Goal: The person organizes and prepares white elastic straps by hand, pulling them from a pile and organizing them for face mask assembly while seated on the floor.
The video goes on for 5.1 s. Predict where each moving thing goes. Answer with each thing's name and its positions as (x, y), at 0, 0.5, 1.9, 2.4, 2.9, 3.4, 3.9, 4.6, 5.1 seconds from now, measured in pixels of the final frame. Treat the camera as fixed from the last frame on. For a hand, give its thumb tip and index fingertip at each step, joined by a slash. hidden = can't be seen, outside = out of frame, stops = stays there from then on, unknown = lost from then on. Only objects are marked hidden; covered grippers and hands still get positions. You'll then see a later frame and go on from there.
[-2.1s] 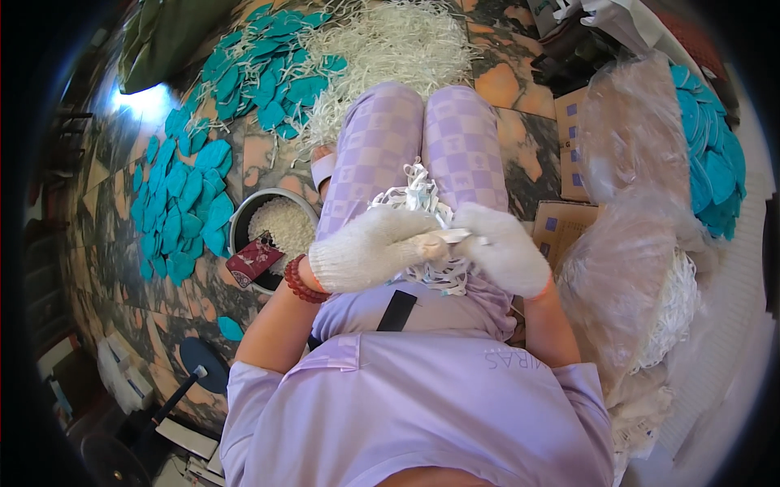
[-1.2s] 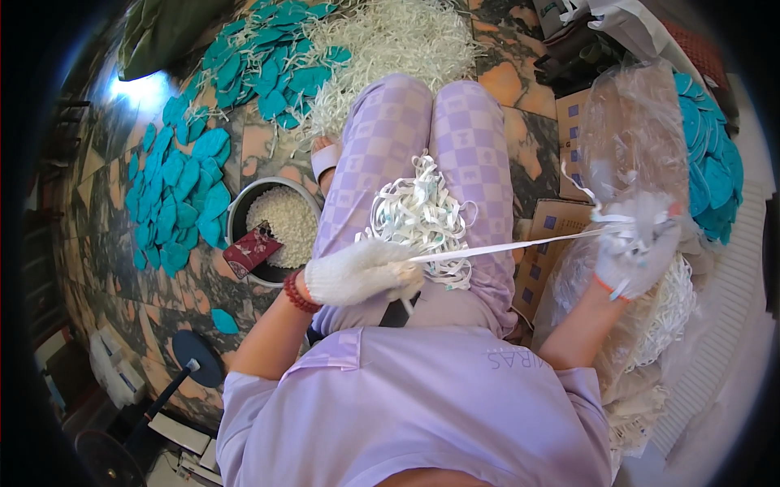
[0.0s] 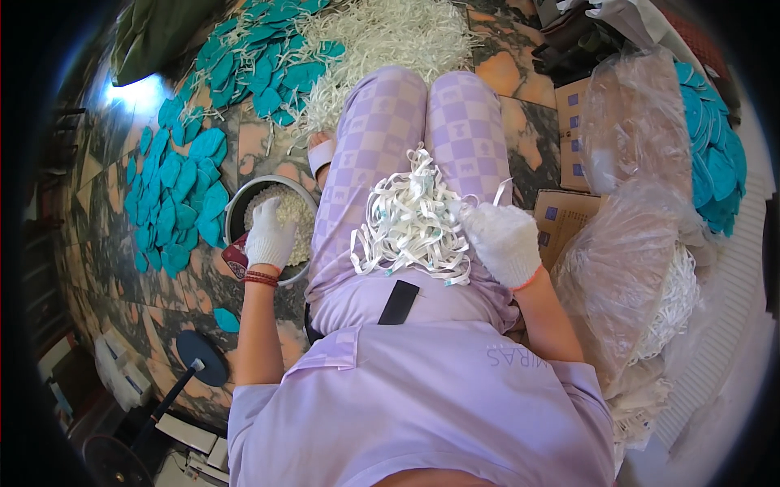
bunch of white elastic straps: (485, 207) (498, 234) (481, 248) (553, 217) (609, 206) (479, 222) (513, 197) (482, 220) (482, 225)
left hand: (288, 220)/(277, 203) (480, 232)/(494, 191) (455, 231)/(456, 245) (455, 270)/(451, 280) (408, 266)/(401, 289) (451, 238)/(455, 252) (449, 242)/(444, 263) (452, 238)/(448, 254) (457, 230)/(455, 248)
right hand: (475, 226)/(462, 214) (496, 239)/(491, 225) (497, 220)/(485, 230) (607, 189)/(600, 209) (650, 199)/(645, 195) (471, 217)/(466, 190) (546, 167)/(538, 160) (481, 236)/(472, 233) (488, 212)/(476, 215)

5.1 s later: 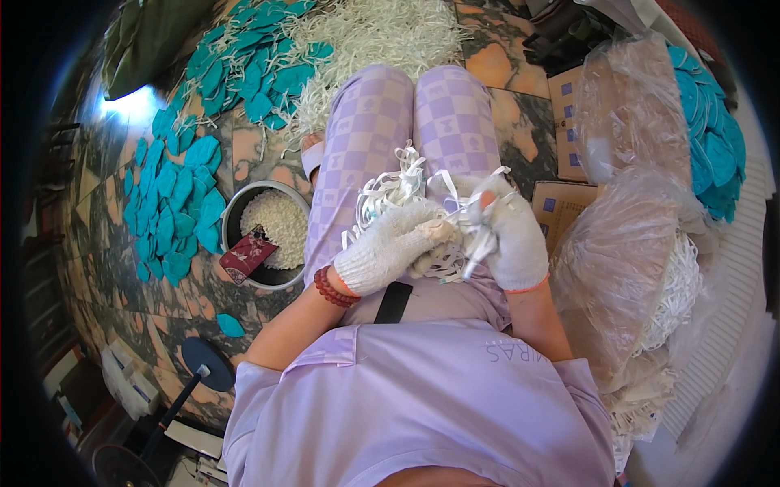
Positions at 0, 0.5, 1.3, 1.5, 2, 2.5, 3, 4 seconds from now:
bunch of white elastic straps: (472, 222) (581, 183) (723, 268) (752, 303) hidden hidden hidden hidden
bunch of white elastic straps: hidden hidden hidden hidden hidden hidden (406, 161) (438, 193)
left hand: (446, 227)/(445, 246) (428, 268)/(427, 286) (418, 218)/(430, 237) (380, 204)/(390, 216) (269, 205)/(276, 203) (284, 230)/(273, 210) (306, 192)/(295, 177) (455, 222)/(462, 180)
right hand: (477, 208)/(465, 212) (630, 165)/(623, 181) unknown

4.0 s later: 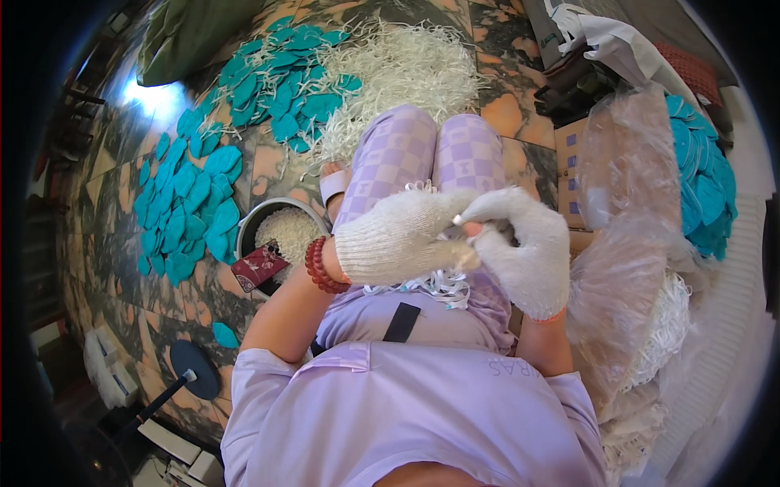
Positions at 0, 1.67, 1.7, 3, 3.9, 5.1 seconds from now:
bunch of white elastic straps: (459, 223) (447, 250) (456, 249) (421, 197) (518, 233) (534, 228)
left hand: (472, 249)/(480, 214) (443, 248)/(440, 260) (443, 251)/(441, 265) (387, 234)/(387, 266) (461, 243)/(453, 252) (453, 288)/(437, 308)
right hand: (477, 226)/(474, 215) (453, 264)/(448, 253) (456, 259)/(449, 251) (421, 204)/(433, 191) (544, 197)/(535, 197) (576, 189)/(572, 215)

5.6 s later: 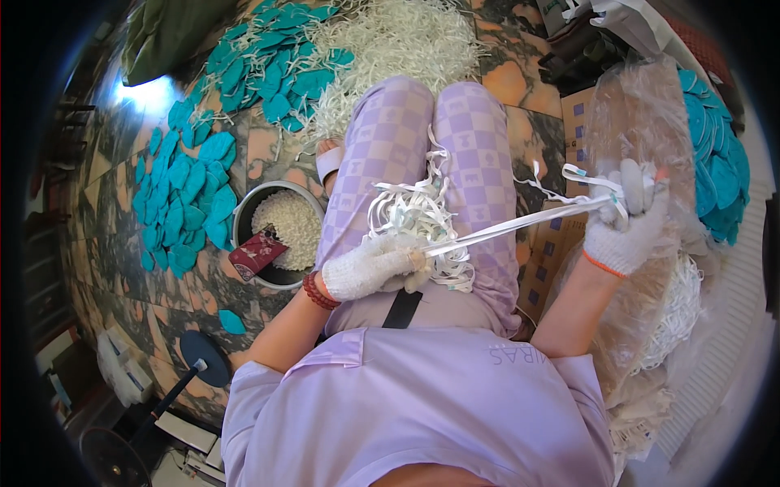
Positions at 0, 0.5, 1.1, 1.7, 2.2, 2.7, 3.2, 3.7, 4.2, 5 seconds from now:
bunch of white elastic straps: (585, 198) (596, 200) (458, 189) (555, 209) (495, 191) (431, 181) (482, 209) (488, 221) (534, 199) (532, 203)
left hand: (427, 257)/(421, 281) (423, 233)/(415, 262) (445, 208)/(446, 178) (449, 263)/(446, 265) (405, 244)/(409, 256) (392, 224)/(397, 215) (467, 239)/(468, 244) (464, 237)/(466, 257) (451, 262)/(442, 288) (418, 243)/(418, 268)
right hand: (660, 171)/(646, 206) (621, 168)/(613, 149) (465, 187)/(459, 176) (622, 168)/(613, 165) (480, 189)/(482, 167) (443, 188)/(432, 184) (496, 177)/(482, 170) (511, 170)/(493, 180) (582, 150)/(566, 152) (590, 156)/(572, 157)

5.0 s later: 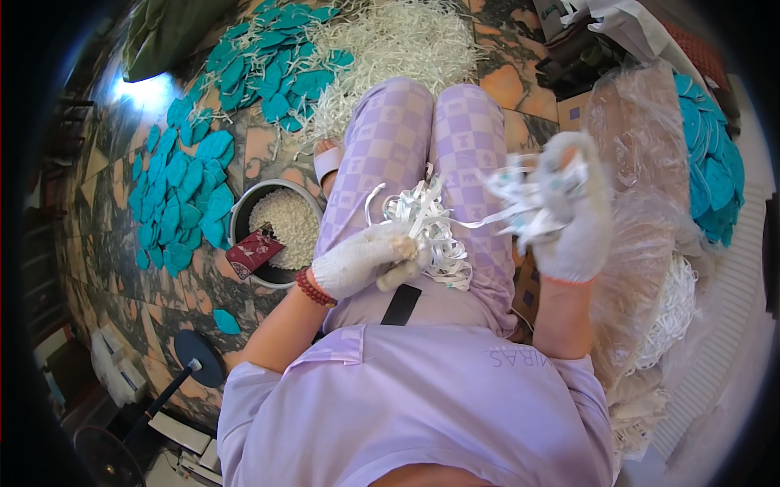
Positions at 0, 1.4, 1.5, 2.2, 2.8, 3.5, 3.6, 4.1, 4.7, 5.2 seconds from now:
bunch of white elastic straps: (530, 201) (695, 309) hidden hidden hidden hidden hidden hidden hidden hidden
bunch of white elastic straps: hidden hidden hidden hidden (375, 239) (465, 225) (475, 248) (398, 259) (433, 243) (466, 297)
left hand: (417, 241)/(416, 267) (279, 201)/(283, 202) (287, 208)/(287, 204) (310, 206)/(311, 202) (330, 195)/(335, 172) (372, 211)/(379, 198) (366, 205)/(371, 192) (369, 209)/(377, 235) (415, 257)/(422, 249) (424, 304)/(435, 294)
right hand: (587, 156)/(569, 157) (704, 322)/(710, 316) (708, 317)/(718, 309) (409, 195)/(398, 183) (384, 238)/(387, 225) (470, 233)/(462, 210) (481, 255)/(468, 231) (415, 264)/(409, 254) (428, 271)/(427, 203) (459, 309)/(444, 288)

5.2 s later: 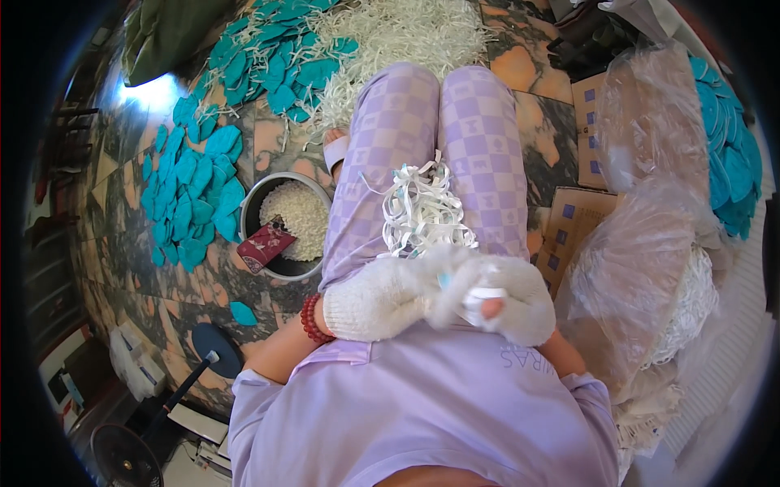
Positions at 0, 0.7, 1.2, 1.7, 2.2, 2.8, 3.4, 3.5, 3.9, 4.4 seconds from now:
bunch of white elastic straps: (475, 293) (498, 340) (542, 321) (475, 218) (494, 235) (562, 225) (489, 265) (474, 247) (528, 219) (524, 224)
left hand: (433, 299)/(445, 287) (373, 346)/(376, 344) (255, 246)/(259, 260) (294, 223)/(289, 201) (464, 240)/(474, 176) (468, 243)/(467, 265) (478, 267)/(472, 277) (471, 265)/(463, 273) (462, 240)/(456, 256) (476, 238)/(473, 246)
right hand: (467, 307)/(451, 287) (553, 309)/(549, 329) (569, 288)/(568, 294) (466, 221)/(468, 203) (489, 244)/(489, 234) (614, 202)/(600, 209) (472, 278)/(473, 228) (479, 275)/(471, 246) (550, 217)/(536, 199) (519, 222)/(519, 154)

